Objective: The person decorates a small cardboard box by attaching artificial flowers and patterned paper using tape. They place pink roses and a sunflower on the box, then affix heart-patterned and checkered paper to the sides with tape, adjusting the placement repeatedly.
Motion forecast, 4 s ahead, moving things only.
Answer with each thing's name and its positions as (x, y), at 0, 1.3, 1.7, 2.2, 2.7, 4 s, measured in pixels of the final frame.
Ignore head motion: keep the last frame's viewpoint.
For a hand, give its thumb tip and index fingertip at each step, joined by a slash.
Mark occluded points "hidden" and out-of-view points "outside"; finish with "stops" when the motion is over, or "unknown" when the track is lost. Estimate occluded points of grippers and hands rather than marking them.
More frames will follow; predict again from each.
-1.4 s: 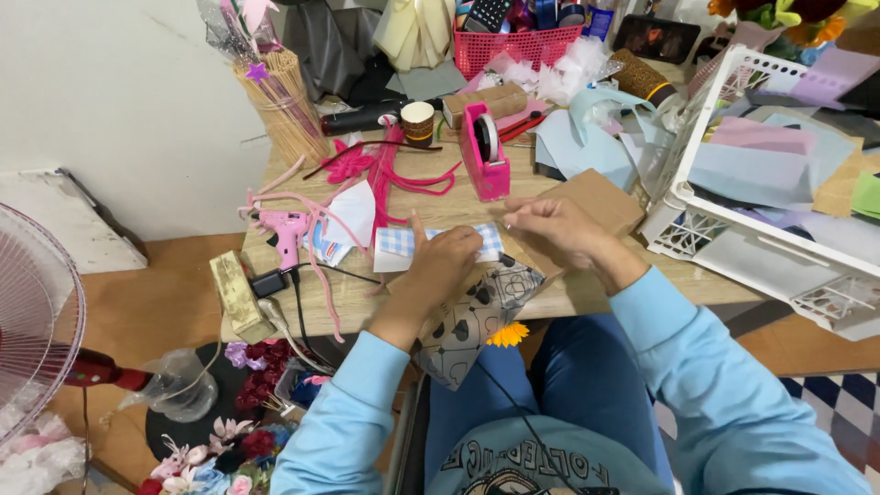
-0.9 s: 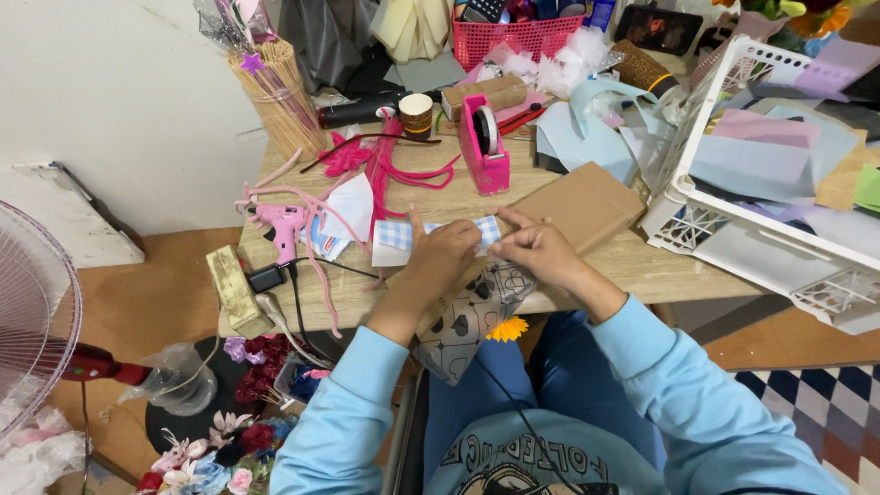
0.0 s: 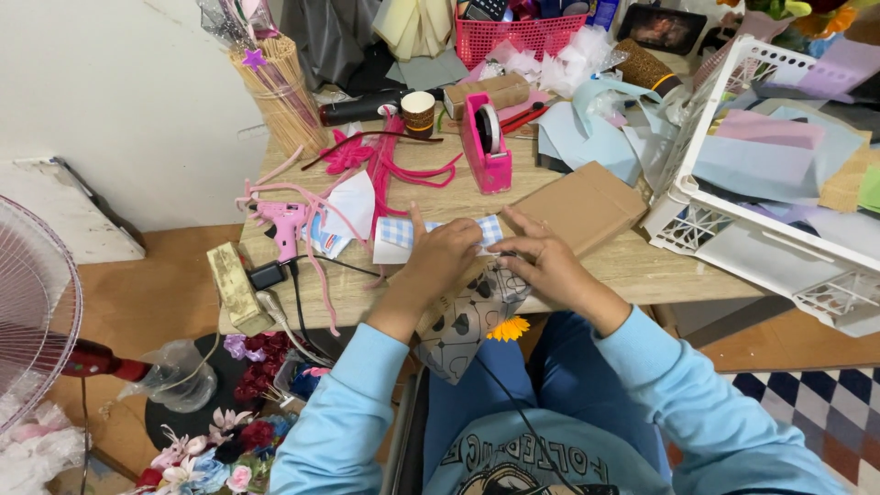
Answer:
right hand: (498, 264)/(488, 250) (494, 140)/(505, 140) (496, 138)/(513, 138) (488, 141)/(502, 141) (486, 142)/(489, 141) (495, 160)/(506, 164)

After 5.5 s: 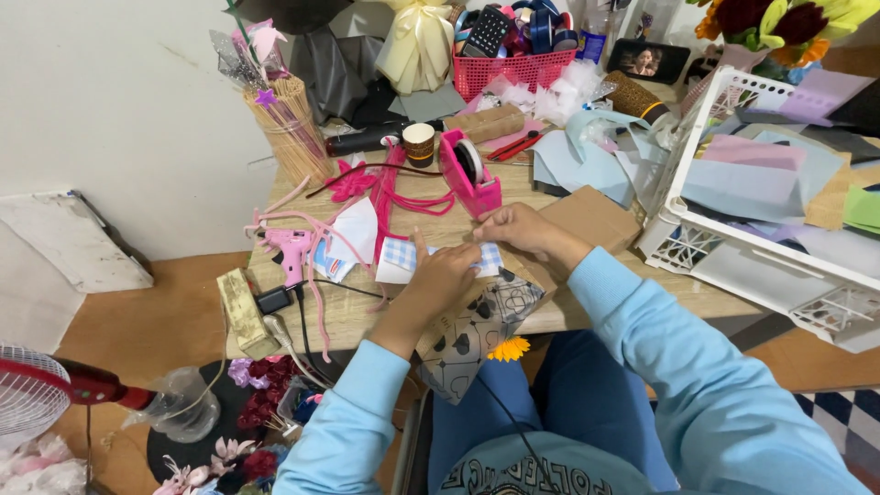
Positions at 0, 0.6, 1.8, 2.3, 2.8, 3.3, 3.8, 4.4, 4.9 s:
right hand: (470, 241)/(469, 241) (478, 245)/(480, 241) (497, 240)/(471, 244) (467, 231)/(457, 224) (472, 232)/(459, 222) (469, 234)/(460, 206) (472, 246)/(460, 227) (473, 247)/(467, 241) (484, 174)/(497, 181)

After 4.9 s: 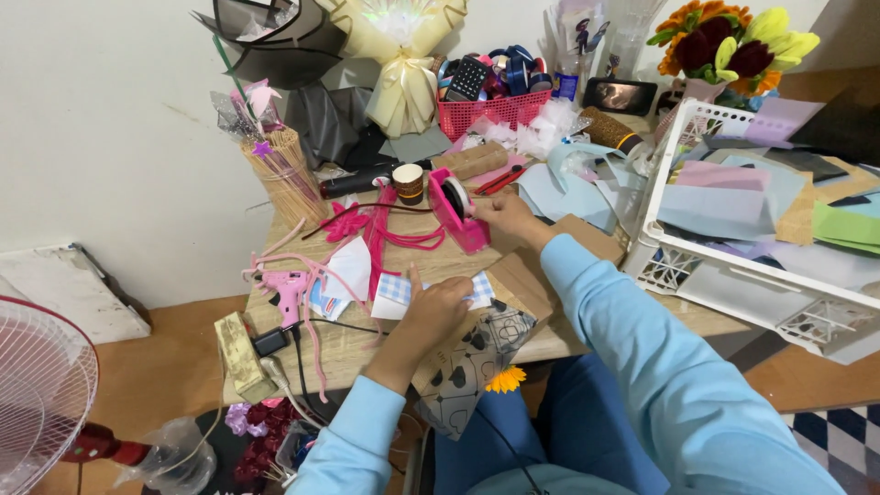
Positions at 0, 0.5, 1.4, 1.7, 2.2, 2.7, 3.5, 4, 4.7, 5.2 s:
left hand: (466, 305)/(468, 296) (466, 304)/(470, 296) (466, 304)/(471, 296) (467, 304)/(471, 297) (466, 302)/(470, 293) (466, 302)/(470, 294) (484, 298)/(471, 295) (490, 310)/(474, 297) (498, 332)/(474, 295) (496, 336)/(473, 294)
right hand: (469, 211)/(483, 216) (467, 206)/(481, 210) (474, 201)/(477, 199) (469, 213)/(481, 209) (482, 226)/(490, 228) (475, 230)/(486, 229) (483, 231)/(493, 235) (484, 239)/(489, 240) (478, 303)/(477, 304) (481, 315)/(476, 304)

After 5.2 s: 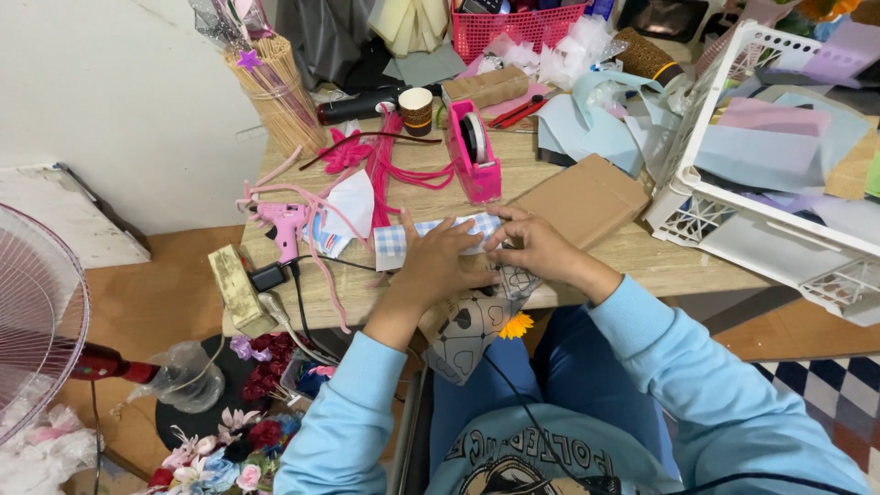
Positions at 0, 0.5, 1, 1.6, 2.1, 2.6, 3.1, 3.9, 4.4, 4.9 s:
left hand: (505, 283)/(482, 237) (502, 283)/(481, 235) (500, 243)/(488, 250) (481, 206)/(482, 198) (484, 184)/(482, 179) (484, 170)/(480, 167) (474, 231)/(482, 221) (470, 254)/(472, 239) stops
right hand: (489, 259)/(485, 247) (479, 255)/(482, 211) (492, 185)/(504, 159) (483, 158)/(493, 169) (483, 154)/(497, 163) (497, 169)/(504, 174) (512, 168)/(511, 168) (464, 219)/(464, 220) (470, 219)/(468, 218) (468, 226)/(468, 220)

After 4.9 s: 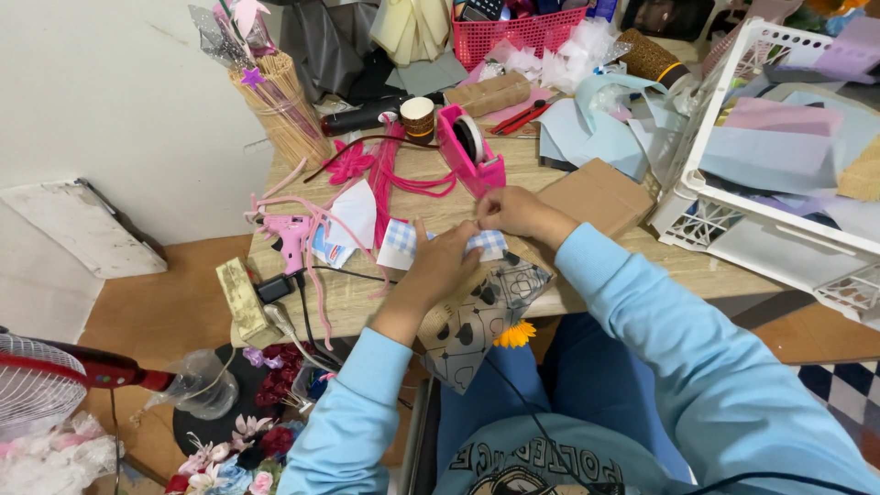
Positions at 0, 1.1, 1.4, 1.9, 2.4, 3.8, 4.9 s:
left hand: (479, 254)/(479, 241) (481, 252)/(477, 236) (487, 217)/(484, 208) (497, 187)/(491, 181) (493, 184)/(489, 181) (494, 272)/(491, 252) (499, 265)/(490, 252)
right hand: (476, 226)/(476, 221) (466, 208)/(481, 235) (506, 155)/(513, 157) (495, 161)/(508, 164) (503, 154)/(510, 160) (510, 245)/(516, 250) (509, 257)/(509, 256)

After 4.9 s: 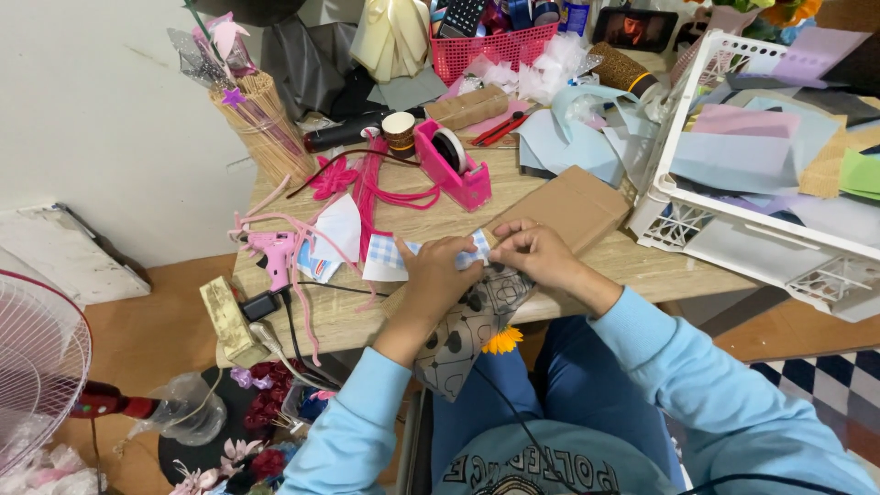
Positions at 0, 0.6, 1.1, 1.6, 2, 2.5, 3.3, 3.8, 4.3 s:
strip of clear tape: (483, 254) (487, 254) (488, 255) (481, 250) (488, 223) (486, 221) (486, 249) stops
left hand: (483, 265)/(474, 253) (483, 246)/(485, 247) (487, 245)/(487, 246) (468, 237)/(464, 240) (479, 217)/(477, 217) (486, 220)/(483, 219) (477, 240)/(474, 243) stops
right hand: (493, 258)/(493, 257) (499, 268)/(496, 259) (499, 272)/(494, 260) (499, 272)/(496, 248) (506, 235)/(498, 224) (498, 236)/(496, 226) (499, 261)/(497, 257) (500, 261)/(501, 258) (498, 266)/(504, 258)

